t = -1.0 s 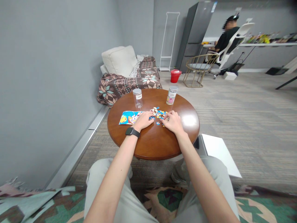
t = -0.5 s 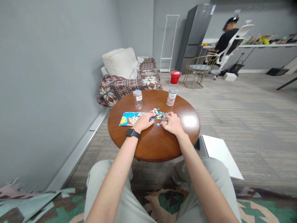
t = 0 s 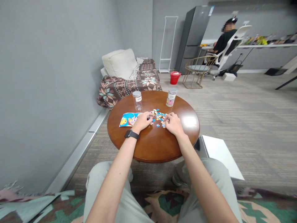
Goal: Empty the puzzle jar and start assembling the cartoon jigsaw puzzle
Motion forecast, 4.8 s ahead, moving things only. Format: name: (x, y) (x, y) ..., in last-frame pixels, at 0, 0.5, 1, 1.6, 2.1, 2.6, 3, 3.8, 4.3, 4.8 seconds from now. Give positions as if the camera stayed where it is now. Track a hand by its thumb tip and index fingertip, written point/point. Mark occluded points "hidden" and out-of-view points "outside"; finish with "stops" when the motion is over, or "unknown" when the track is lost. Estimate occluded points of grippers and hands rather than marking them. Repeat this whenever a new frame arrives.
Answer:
left hand: (151, 118)/(154, 117) (151, 119)/(153, 119) (158, 123)/(159, 122) (157, 123)/(158, 122) (156, 124)/(156, 123) (155, 120)/(155, 121) (157, 123)/(158, 122) (158, 120)/(158, 122) (155, 119)/(156, 120) (155, 119)/(155, 120)
right hand: (166, 121)/(164, 122) (166, 123)/(164, 122) (163, 123)/(162, 122) (163, 120)/(161, 121) (166, 119)/(163, 119) (168, 122)/(166, 120) (168, 120)/(165, 120) (166, 121)/(165, 121) (164, 119)/(163, 121) (171, 119)/(169, 117)

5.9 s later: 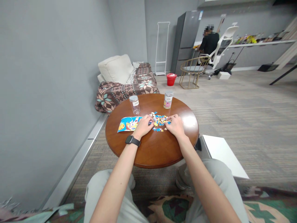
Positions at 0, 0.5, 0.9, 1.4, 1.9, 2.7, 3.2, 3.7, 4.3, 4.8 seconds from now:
right hand: (167, 122)/(167, 121) (166, 121)/(162, 122) (173, 122)/(170, 119) (170, 121)/(169, 119) (175, 120)/(172, 118) (168, 121)/(169, 119) (170, 121)/(170, 119) stops

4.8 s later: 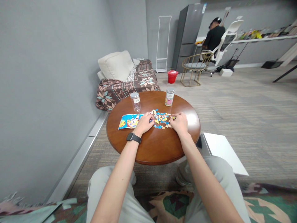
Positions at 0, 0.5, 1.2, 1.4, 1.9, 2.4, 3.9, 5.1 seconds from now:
right hand: (172, 118)/(171, 116) (173, 114)/(171, 115) (173, 122)/(171, 119) (172, 120)/(171, 119) (172, 120)/(169, 121) (168, 120)/(164, 118) (166, 121)/(162, 118) (166, 118)/(161, 115)

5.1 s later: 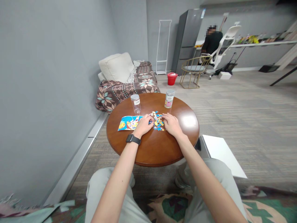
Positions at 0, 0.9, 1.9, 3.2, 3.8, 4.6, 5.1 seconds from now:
left hand: (152, 122)/(153, 123) (145, 120)/(146, 119) stops

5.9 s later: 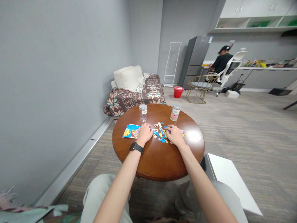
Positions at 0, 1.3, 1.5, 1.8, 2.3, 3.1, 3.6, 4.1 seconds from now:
right hand: (167, 130)/(164, 130) (169, 131)/(165, 127) (170, 130)/(166, 127) (169, 130)/(167, 128) (170, 128)/(168, 129) (169, 128)/(167, 129) (173, 123)/(169, 125) (177, 135)/(174, 135)

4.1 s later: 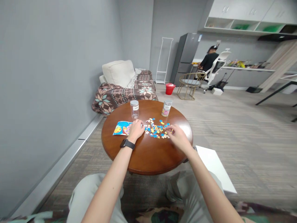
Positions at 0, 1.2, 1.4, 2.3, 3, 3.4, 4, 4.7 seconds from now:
left hand: (142, 126)/(143, 126) (142, 126)/(143, 126) (143, 125)/(145, 125) (158, 137)/(158, 138) (161, 140)/(159, 138) (159, 139)/(159, 140) (159, 136)/(158, 137) (160, 136)/(157, 136)
right hand: (167, 131)/(165, 130) (165, 138)/(163, 138) (166, 139)/(165, 140) (167, 138)/(166, 137) (166, 141)/(164, 142) stops

